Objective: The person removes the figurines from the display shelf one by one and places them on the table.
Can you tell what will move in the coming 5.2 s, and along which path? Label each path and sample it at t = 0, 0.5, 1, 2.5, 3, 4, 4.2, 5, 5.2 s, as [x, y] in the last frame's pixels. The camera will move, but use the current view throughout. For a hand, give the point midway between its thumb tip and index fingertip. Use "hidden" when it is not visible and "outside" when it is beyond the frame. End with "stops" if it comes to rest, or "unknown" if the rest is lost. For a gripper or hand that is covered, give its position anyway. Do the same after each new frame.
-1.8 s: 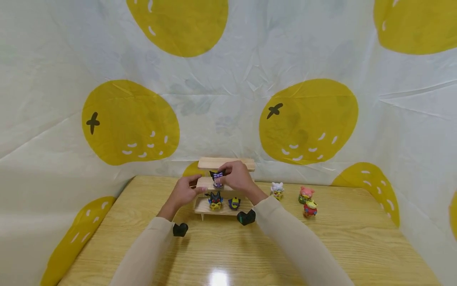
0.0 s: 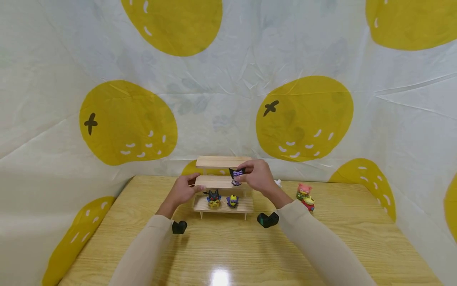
black and purple Kuromi figurine: [236, 176] [240, 176] [245, 177] [264, 181] [268, 182] [275, 186] [276, 187] [279, 189] [279, 190]
right hand: [239, 175] [243, 175] [247, 177] [267, 181] [272, 182] [279, 185] [280, 186] stops

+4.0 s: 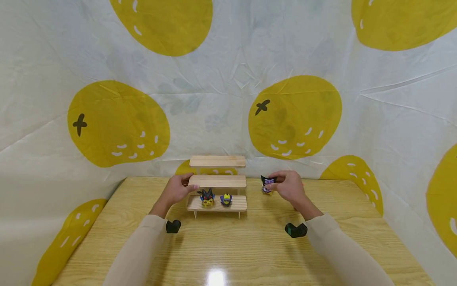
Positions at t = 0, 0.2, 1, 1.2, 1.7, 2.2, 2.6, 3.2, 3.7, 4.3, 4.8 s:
black and purple Kuromi figurine: [268, 184] [269, 185] [271, 187] [272, 188] [272, 189] [272, 190] [271, 191] [270, 193] [270, 193] stops
right hand: [271, 183] [272, 184] [274, 186] [274, 187] [275, 188] [275, 189] [274, 190] [274, 192] [273, 194] [273, 196] [273, 198]

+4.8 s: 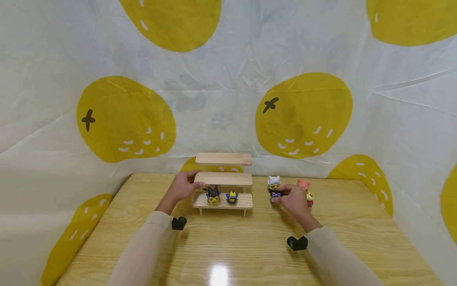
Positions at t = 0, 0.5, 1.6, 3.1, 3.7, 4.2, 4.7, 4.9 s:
right hand: [279, 197] [279, 199] [281, 194] [262, 197] [252, 199] [248, 199] [240, 197] [236, 197]

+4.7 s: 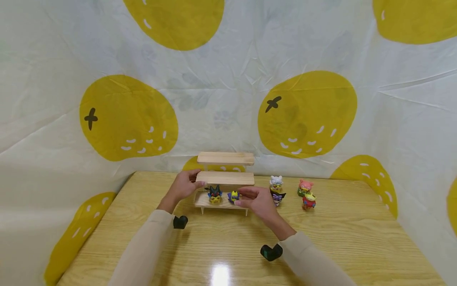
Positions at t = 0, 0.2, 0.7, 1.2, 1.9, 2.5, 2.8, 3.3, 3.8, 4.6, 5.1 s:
small yellow and blue figurine: [233, 197] [233, 197] [233, 196] [234, 196] [237, 197] [241, 199] [244, 200] [249, 201] [254, 203] [262, 206] [269, 208]
right hand: [242, 196] [238, 196] [236, 196] [236, 197] [238, 198] [243, 200] [247, 201] [251, 202] [257, 204] [266, 207] [272, 208]

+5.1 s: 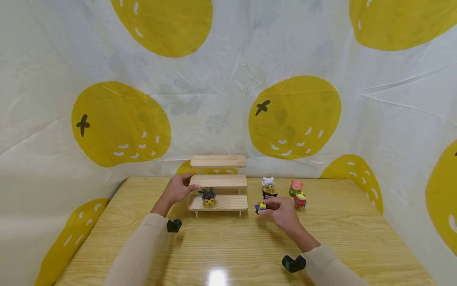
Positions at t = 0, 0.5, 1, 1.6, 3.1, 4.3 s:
small yellow and blue figurine: [261, 208] [268, 208] [274, 210] [281, 211] [295, 215] [302, 218]
right hand: [264, 208] [271, 209] [277, 210] [285, 211] [299, 216] [306, 219]

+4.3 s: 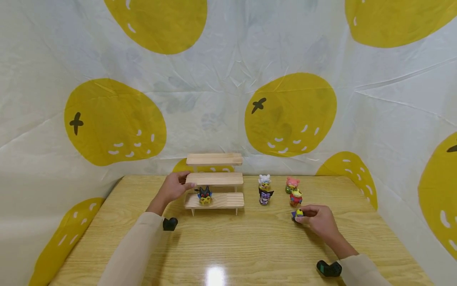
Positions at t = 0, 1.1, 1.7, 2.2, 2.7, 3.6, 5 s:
right hand: [301, 216] [301, 217] [304, 207] [294, 206] [279, 206] [242, 205] [207, 194]

